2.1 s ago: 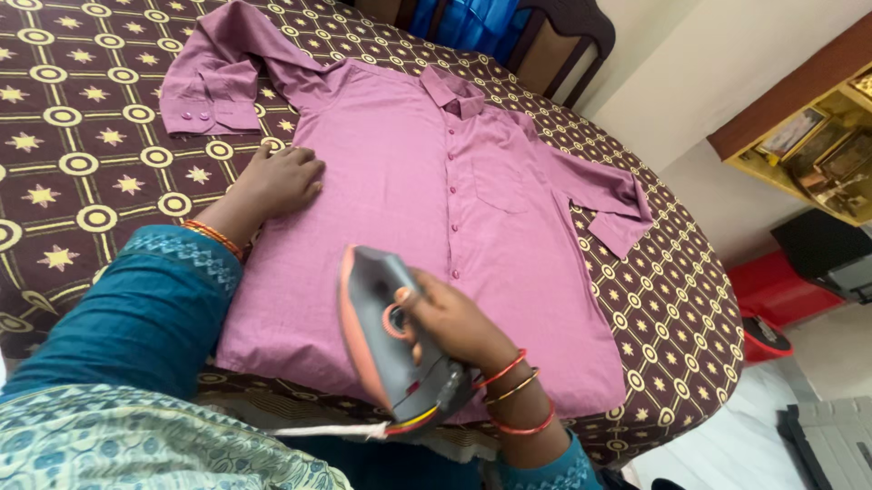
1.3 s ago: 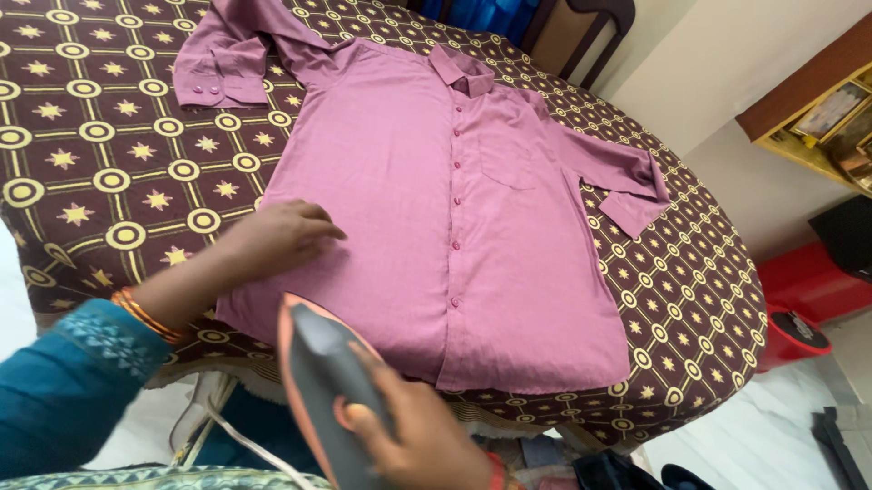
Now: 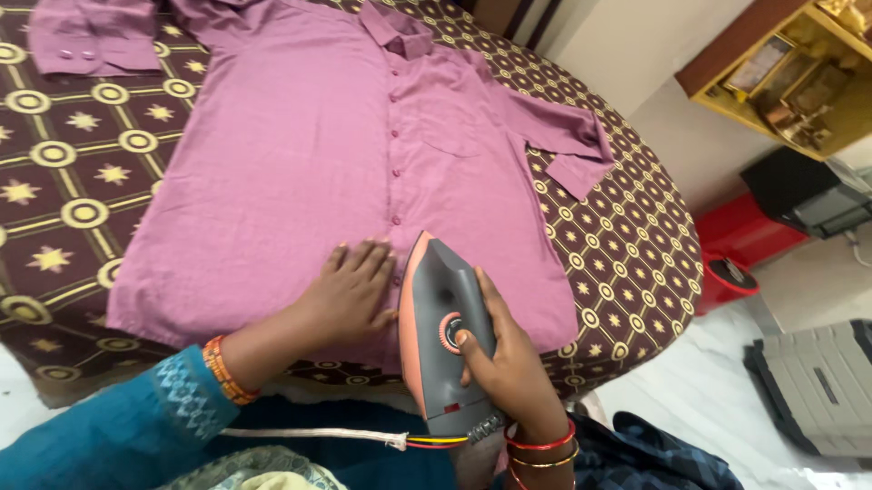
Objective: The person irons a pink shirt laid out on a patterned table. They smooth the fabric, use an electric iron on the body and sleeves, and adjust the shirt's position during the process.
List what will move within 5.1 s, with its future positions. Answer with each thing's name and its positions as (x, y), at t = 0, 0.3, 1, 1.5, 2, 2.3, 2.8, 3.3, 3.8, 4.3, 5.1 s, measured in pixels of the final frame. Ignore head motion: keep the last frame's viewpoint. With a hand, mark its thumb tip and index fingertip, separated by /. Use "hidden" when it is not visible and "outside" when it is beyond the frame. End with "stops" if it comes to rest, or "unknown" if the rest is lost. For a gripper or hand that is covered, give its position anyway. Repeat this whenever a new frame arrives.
grey and peach electric iron: (450, 333) (484, 329) (540, 318) (456, 278) (524, 266) (533, 255) (477, 260) (447, 230) (437, 145) (434, 92) (501, 147)
left hand: (395, 313)/(395, 248) (394, 332)/(390, 257) (393, 335)/(388, 259) (392, 332)/(386, 255) (390, 329)/(382, 254) (387, 283)/(379, 245) (397, 175)/(395, 144) (395, 176)/(395, 149) (391, 172)/(389, 141) stops
right hand: (457, 336)/(477, 271) (495, 316)/(508, 263) (556, 300)/(561, 263) (465, 261)/(466, 216) (539, 242)/(539, 222) (547, 230)/(548, 214) (486, 239)/(488, 209) (455, 207)/(453, 177) (443, 118)/(440, 103) (440, 65)/(442, 62) (511, 122)/(510, 117)

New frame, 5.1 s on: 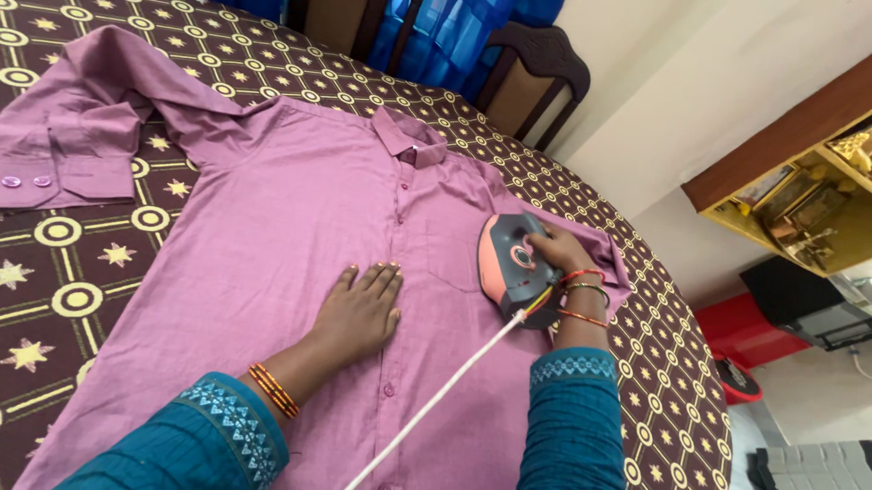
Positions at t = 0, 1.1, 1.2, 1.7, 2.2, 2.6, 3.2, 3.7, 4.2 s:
grey and peach electric iron: (518, 264) outside outside (554, 362) (478, 334) (498, 433) outside (554, 394) (502, 292)
left hand: (396, 312)/(395, 273) (404, 308)/(402, 270) (404, 308)/(402, 270) (404, 308)/(402, 271) (400, 309)/(400, 271) (399, 307)/(398, 271) (408, 330)/(409, 288) (401, 325)/(402, 283) (390, 330)/(391, 285)
right hand: (529, 241)/(526, 232) (596, 473)/(608, 433) (598, 477)/(610, 434) (568, 336)/(570, 313) (487, 308)/(484, 283) (505, 410)/(503, 360) outside/(611, 474) (568, 368)/(567, 343) (512, 270)/(509, 253)

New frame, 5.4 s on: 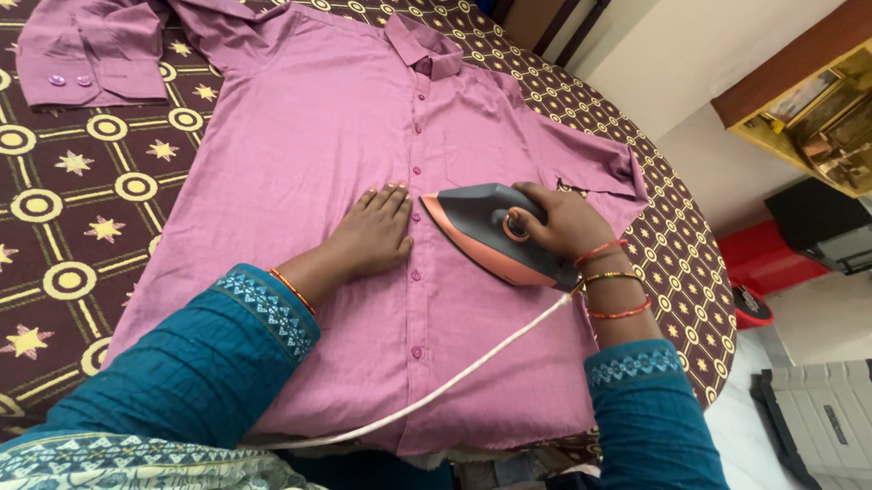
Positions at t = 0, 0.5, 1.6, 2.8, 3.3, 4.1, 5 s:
grey and peach electric iron: (501, 231) (522, 299) (432, 441) (416, 152) (415, 113) (320, 126) (259, 267)
left hand: (408, 237)/(404, 194) (407, 236)/(405, 194) (296, 349)/(284, 291) (264, 316)/(250, 249) (258, 321)/(242, 258) (254, 316)/(244, 250) (93, 276)/(113, 185)
right hand: (513, 215)/(514, 188) (534, 291)/(531, 253) (456, 412)/(434, 337) (430, 110)/(430, 117) (430, 69)/(427, 75) (324, 82)/(323, 83) (249, 233)/(231, 175)

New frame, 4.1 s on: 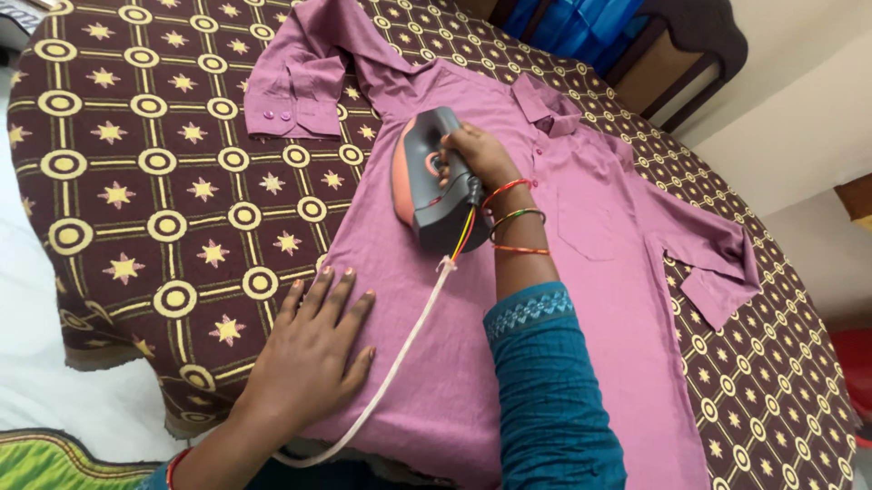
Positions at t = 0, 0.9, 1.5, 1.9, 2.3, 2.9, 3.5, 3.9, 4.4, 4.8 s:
grey and peach electric iron: (435, 178) (385, 306) (365, 426) (420, 316) (476, 241) (500, 314) (444, 448) outside outside outside
left hand: (369, 349)/(367, 287) (277, 303)/(283, 221) (288, 313)/(293, 228) (363, 340)/(333, 255) (371, 342)/(341, 261) (374, 341)/(344, 266) (345, 330)/(334, 264) (354, 338)/(327, 271) (481, 373)/(484, 313) (486, 367)/(483, 318)
right hand: (446, 142)/(444, 141) (387, 276)/(373, 221) (372, 418)/(358, 324) (430, 283)/(416, 241) (493, 202)/(490, 202) (521, 277)/(511, 271) (456, 435)/(437, 362) outside outside/(672, 464) outside/(602, 459)

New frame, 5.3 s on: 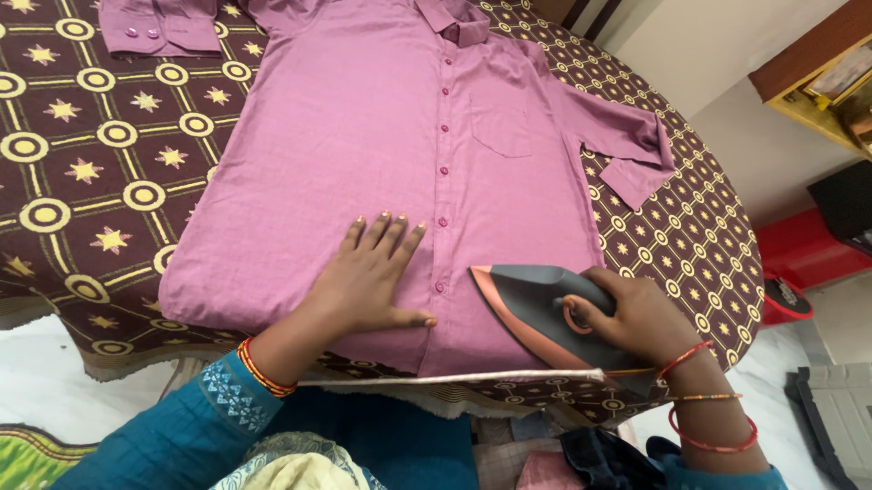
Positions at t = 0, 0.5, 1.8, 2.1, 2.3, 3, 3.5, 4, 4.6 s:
grey and peach electric iron: (559, 314) (520, 293) (516, 282) (516, 271) (515, 256) (491, 210) (488, 218) (486, 211) (501, 203)
left hand: (431, 321)/(415, 224) (447, 321)/(422, 220) (441, 324)/(430, 228) (433, 332)/(430, 230) (428, 336)/(430, 234) (426, 330)/(428, 230) (424, 327)/(430, 233) (435, 207)/(419, 130) (431, 215)/(416, 130)
right hand: (568, 303)/(578, 286) (533, 281)/(543, 265) (517, 268)/(547, 256) (519, 254)/(549, 248) (517, 238)/(549, 236) (493, 193)/(522, 188) (493, 199)/(522, 190) (491, 190)/(522, 186) (505, 182)/(535, 184)

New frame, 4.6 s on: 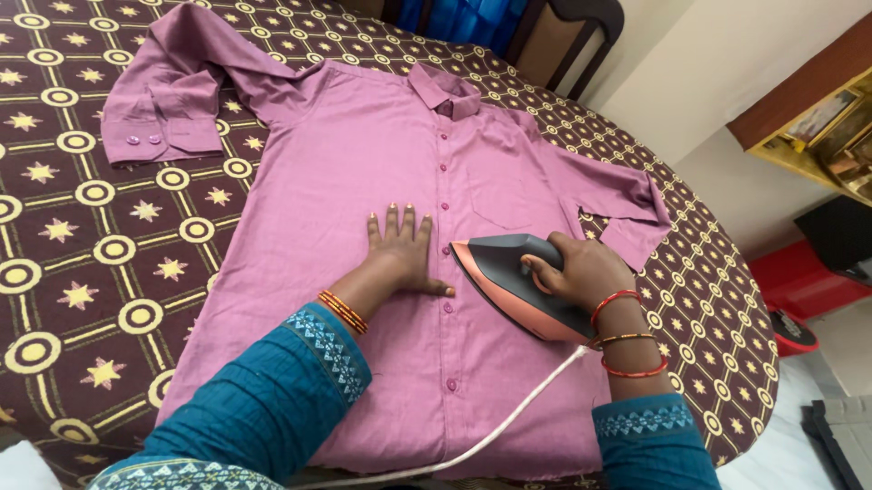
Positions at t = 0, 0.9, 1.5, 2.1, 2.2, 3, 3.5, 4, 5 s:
grey and peach electric iron: (523, 282) (494, 241) (504, 230) (499, 208) (497, 207) (494, 190) (488, 179) (509, 205) (561, 223)
left hand: (452, 299)/(426, 213) (449, 299)/(420, 213) (438, 256)/(410, 207) (451, 275)/(444, 231) (452, 277)/(444, 232) (450, 281)/(444, 235) (451, 287)/(444, 241) (446, 274)/(440, 228) (453, 279)/(439, 231)
right hand: (525, 261)/(555, 258) (498, 225)/(525, 219) (505, 207)/(534, 207) (500, 186)/(525, 180) (499, 186)/(524, 180) (494, 166)/(520, 164) (491, 157)/(517, 157) (512, 181)/(535, 185) (569, 192)/(592, 203)

